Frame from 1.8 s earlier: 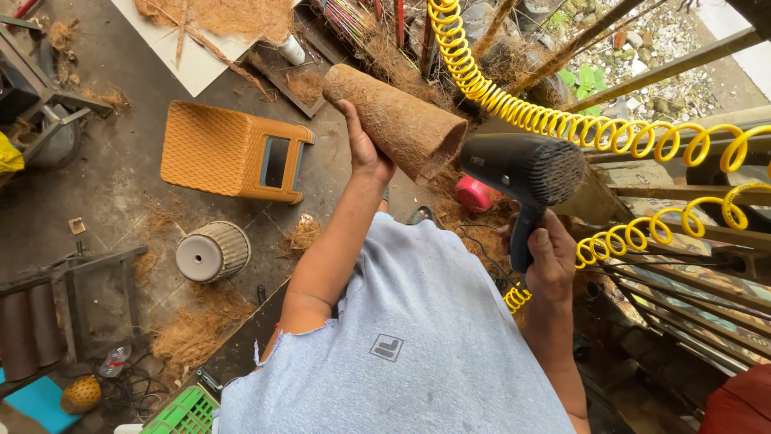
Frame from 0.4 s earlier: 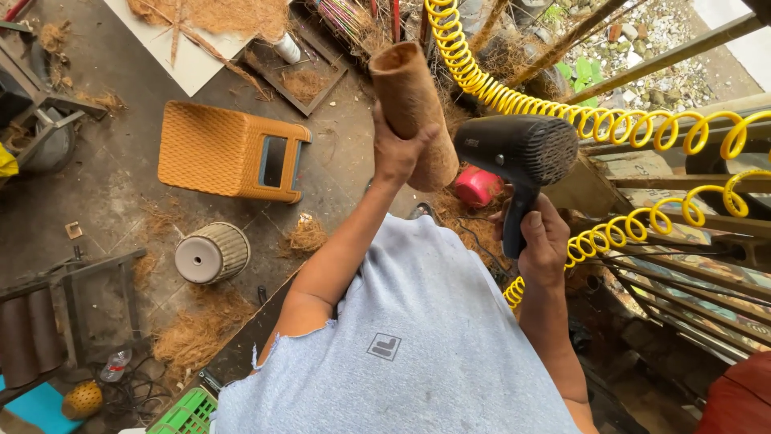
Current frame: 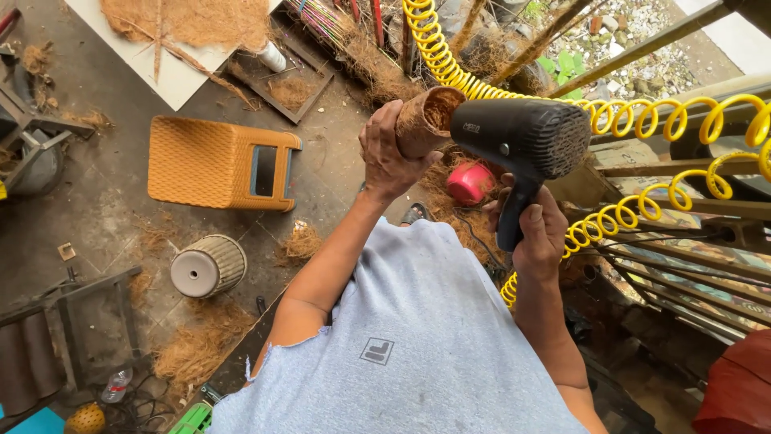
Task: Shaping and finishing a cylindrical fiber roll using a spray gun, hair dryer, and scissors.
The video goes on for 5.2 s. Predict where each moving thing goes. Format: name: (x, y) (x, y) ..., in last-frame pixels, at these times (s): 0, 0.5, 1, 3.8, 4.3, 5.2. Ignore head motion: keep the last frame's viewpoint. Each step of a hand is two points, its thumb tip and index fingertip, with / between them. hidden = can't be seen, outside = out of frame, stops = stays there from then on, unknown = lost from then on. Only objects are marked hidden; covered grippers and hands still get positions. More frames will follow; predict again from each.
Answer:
brown fiber roll: (426, 123) (402, 126) (434, 145) (250, 98) (119, 175) (155, 271)
black hair dryer: (524, 145) (504, 169) (524, 134) hidden hidden hidden
left hand: (445, 156)/(399, 104) (417, 143)/(426, 116) (428, 175)/(478, 174) (200, 115)/(239, 97) (88, 208)/(111, 190) (176, 269)/(143, 317)
right hand: (538, 206)/(508, 177) (528, 221)/(499, 205) (540, 197)/(510, 173) (633, 130)/(619, 118) (186, 143)/(187, 132) (128, 253)/(121, 261)

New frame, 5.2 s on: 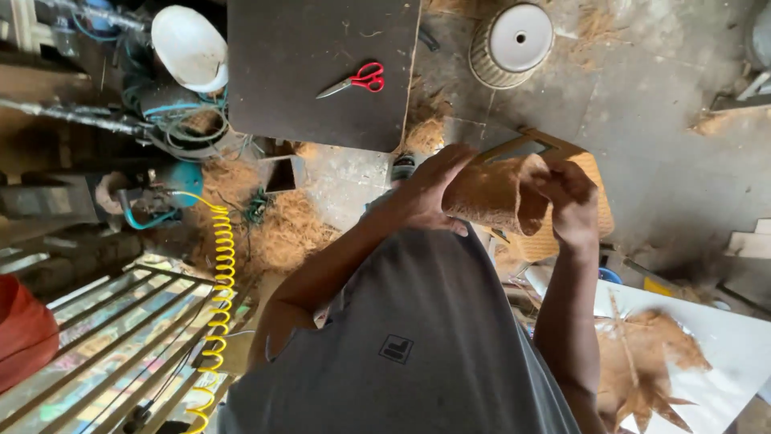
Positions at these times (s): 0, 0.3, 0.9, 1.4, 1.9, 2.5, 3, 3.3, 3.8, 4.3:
brown fiber roll: (496, 194) (434, 133) (312, 47) (338, 126) (378, 138) (399, 138) (419, 144) (424, 143) (436, 118) (471, 105)
red-handled scissors: (354, 81) (354, 81) (354, 81) (354, 81) (354, 81) (354, 81) (347, 62) (347, 46) (376, 67) (432, 62)
left hand: (468, 232)/(478, 156) (425, 185)/(410, 97) (341, 70)/(284, 54) (346, 130)/(326, 143) (389, 138)/(368, 160) (404, 119)/(402, 155) (424, 127)/(424, 155) (430, 131)/(426, 163) (457, 101)/(440, 141) (493, 91)/(464, 127)
right hand: (540, 177)/(546, 162) (483, 95)/(481, 81) (405, 40)/(403, 32) (367, 47)/(359, 54) (397, 122)/(370, 119) (383, 56)/(374, 57) (366, 59)/(357, 57) (355, 42)/(357, 36) (397, 51)/(383, 58) (453, 40)/(439, 53)

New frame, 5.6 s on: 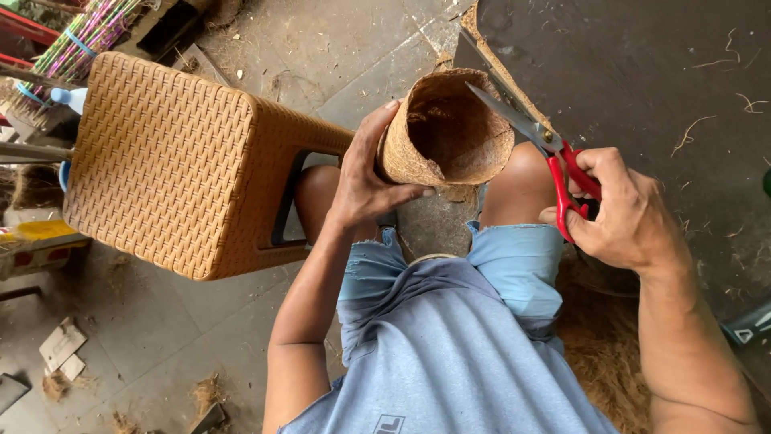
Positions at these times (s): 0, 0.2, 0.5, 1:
red-handled scissors: (548, 142) (552, 142) (558, 148) (564, 154)
left hand: (429, 192)/(394, 108) (428, 193)/(398, 111) (428, 193)/(400, 113) (429, 197)/(412, 93)
right hand: (546, 217)/(584, 167) (549, 217)/(584, 168) (556, 218)/(593, 170) (569, 218)/(596, 176)

